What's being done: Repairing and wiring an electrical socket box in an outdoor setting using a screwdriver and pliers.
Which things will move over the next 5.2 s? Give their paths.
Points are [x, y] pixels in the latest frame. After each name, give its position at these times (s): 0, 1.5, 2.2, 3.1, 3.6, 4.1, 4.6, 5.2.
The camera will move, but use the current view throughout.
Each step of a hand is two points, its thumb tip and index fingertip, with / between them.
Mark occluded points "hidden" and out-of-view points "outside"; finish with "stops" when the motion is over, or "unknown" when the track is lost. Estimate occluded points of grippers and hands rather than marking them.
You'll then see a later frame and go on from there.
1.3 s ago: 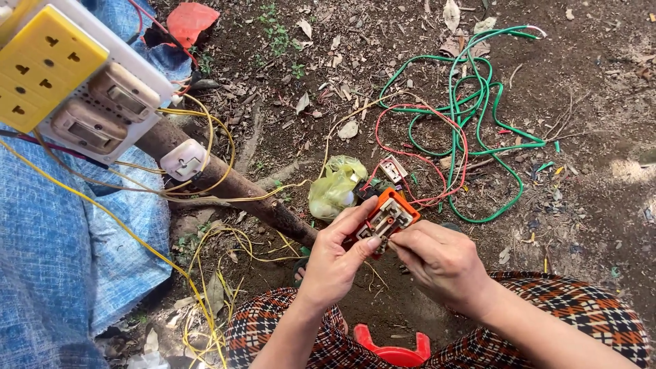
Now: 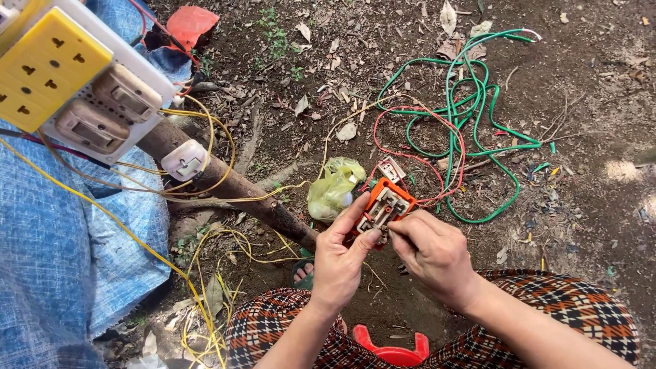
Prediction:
orange socket box: [383, 210] [372, 216] [373, 219] [366, 216] [342, 199] stops
black-handled screwdriver: hidden [450, 246] [430, 252] [416, 249] [394, 237] [386, 246] stops
left hand: [379, 233]/[369, 193] [377, 241]/[367, 195] [377, 244]/[371, 197] [368, 239]/[365, 195] [345, 222]/[338, 185] [343, 228]/[343, 194] [342, 227]/[345, 194] [345, 225]/[349, 193]
right hand: [395, 235]/[393, 227] [456, 268]/[473, 247] [435, 274]/[448, 252] [416, 268]/[441, 243] [407, 248]/[421, 233] [398, 252]/[386, 246] [391, 256]/[383, 245] [392, 251]/[383, 222]

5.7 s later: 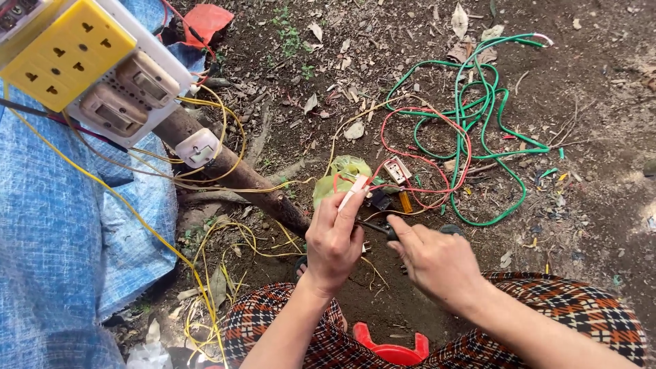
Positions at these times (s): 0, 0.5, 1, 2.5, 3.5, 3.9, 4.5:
orange socket box: [353, 195] [354, 203] [352, 198] [372, 225] [348, 208] [348, 208] [357, 206]
black-handled screwdriver: [394, 234] [394, 249] [392, 243] [394, 245] [386, 235] [384, 239] [392, 233]
left hand: [354, 219]/[363, 189] [353, 221]/[366, 197] [351, 211]/[352, 185] [355, 223]/[364, 201] [338, 211]/[339, 186] [339, 210]/[340, 189] [342, 206]/[347, 185]
right hand: [397, 240]/[397, 212] [393, 246]/[384, 260] [394, 237]/[375, 243] [387, 249]/[371, 225] [394, 245]/[381, 218] [389, 246]/[378, 220] [398, 241]/[388, 214]

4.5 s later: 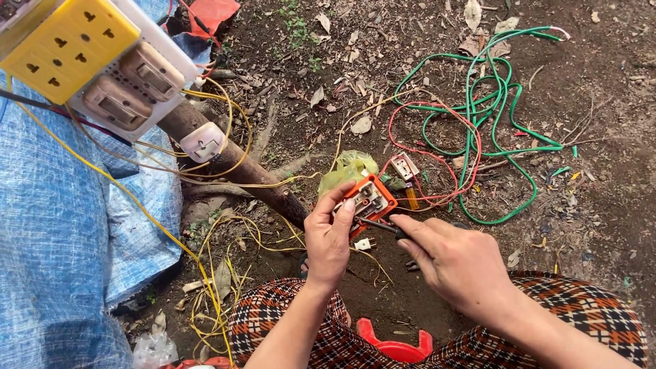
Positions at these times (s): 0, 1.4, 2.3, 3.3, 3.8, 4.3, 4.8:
orange socket box: [365, 204] [347, 198] [346, 199] [363, 201] [369, 205] [363, 196] [361, 197]
black-handled screwdriver: [400, 233] [378, 230] [378, 236] [390, 227] stops
left hand: [349, 204]/[354, 182] [335, 203]/[335, 178] [337, 211]/[330, 184] [351, 203]/[352, 184] [356, 208]/[358, 185] [353, 203]/[350, 177] [354, 207]/[347, 179]
right hand: [406, 241]/[396, 214] [406, 243]/[387, 218] [387, 246]/[374, 224] [407, 236]/[396, 216] [414, 244]/[394, 219] [410, 238]/[397, 216] [405, 237]/[394, 216]

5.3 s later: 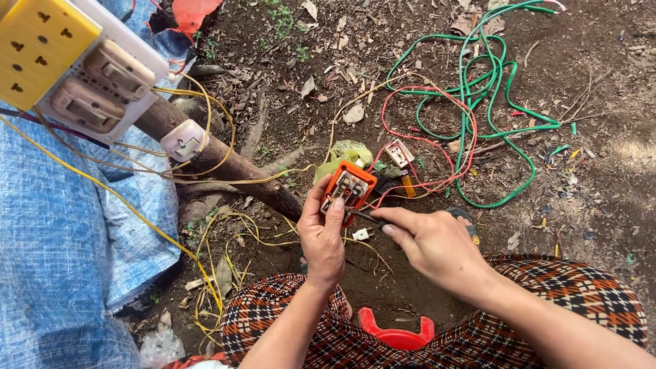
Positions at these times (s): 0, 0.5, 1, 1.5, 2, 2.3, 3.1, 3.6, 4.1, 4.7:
orange socket box: [346, 192] [348, 191] [353, 191] [354, 193] [353, 192] [352, 185] [324, 204] [314, 234] [255, 271] [202, 274]
black-handled screwdriver: [381, 223] [385, 226] [379, 216] [377, 216] [374, 214] [438, 190] [410, 209] [376, 232] [358, 289] [285, 276]
left hand: [340, 200]/[332, 175] [339, 197]/[333, 172] [344, 199]/[339, 171] [343, 200]/[340, 175] [343, 193]/[342, 171] [346, 199]/[342, 163] [325, 234]/[310, 180] [317, 277]/[299, 228] [255, 339]/[224, 265] [203, 346]/[152, 277]
right hand: [392, 224]/[376, 212] [395, 224]/[375, 213] [397, 227]/[385, 208] [399, 230]/[383, 208] [392, 221]/[378, 204] [425, 210]/[419, 173] [379, 221]/[367, 193] [345, 245]/[332, 228] [321, 300]/[311, 248] [280, 271]/[230, 236]

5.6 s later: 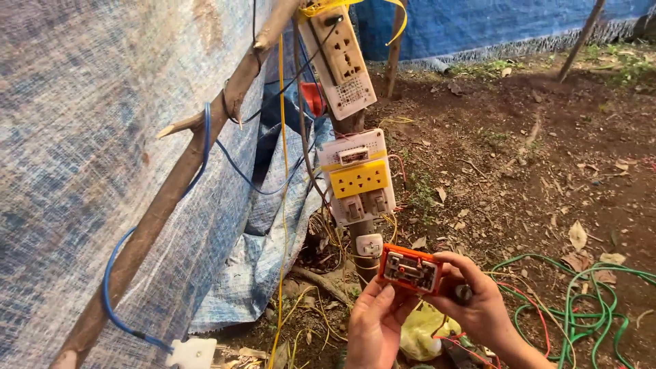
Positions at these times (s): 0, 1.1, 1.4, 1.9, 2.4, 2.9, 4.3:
orange socket box: [411, 271] [412, 199] [410, 174] [442, 94] [359, 100] [357, 98] [354, 94]
black-handled screwdriver: [463, 292] [454, 203] [452, 170] [479, 105] [389, 101] [388, 97] [404, 87]
red wire: [482, 354] [482, 354] [482, 354] [482, 354] [482, 354] [482, 354] [432, 186]
left hand: [393, 290]/[398, 269] [403, 185]/[410, 140] [401, 160]/[413, 117] [352, 132]/[354, 109] [350, 124]/[331, 85] [354, 121]/[334, 85] [354, 118]/[332, 86]
right hand: [428, 302]/[433, 256] [443, 209]/[420, 162] [436, 189]/[411, 141] [453, 112]/[461, 69] [370, 115]/[371, 70] [367, 113]/[368, 64] [377, 89]/[378, 77]

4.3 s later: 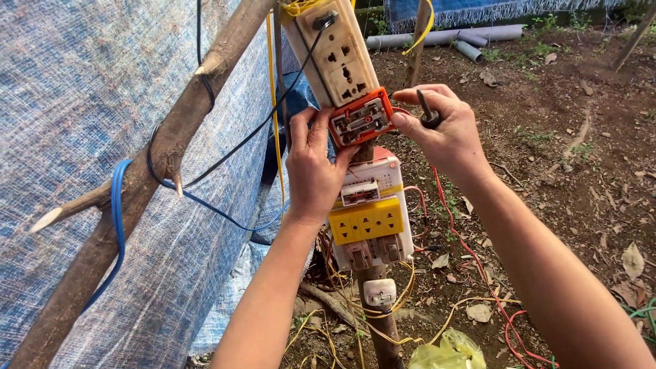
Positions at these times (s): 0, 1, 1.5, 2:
orange socket box: [361, 119] [387, 165] [416, 242] [401, 258]
black-handled screwdriver: [428, 115] [480, 174] [520, 312] [507, 314]
red wire: [456, 234] [463, 266] [460, 276] [451, 281]
left hand: [361, 146]/[332, 108] [385, 207]/[363, 160] [401, 267]/[428, 248] [414, 289]/[430, 251]
right hand: [391, 116]/[394, 98] [436, 182]/[428, 169] [481, 299]/[475, 282] [474, 303]/[469, 288]

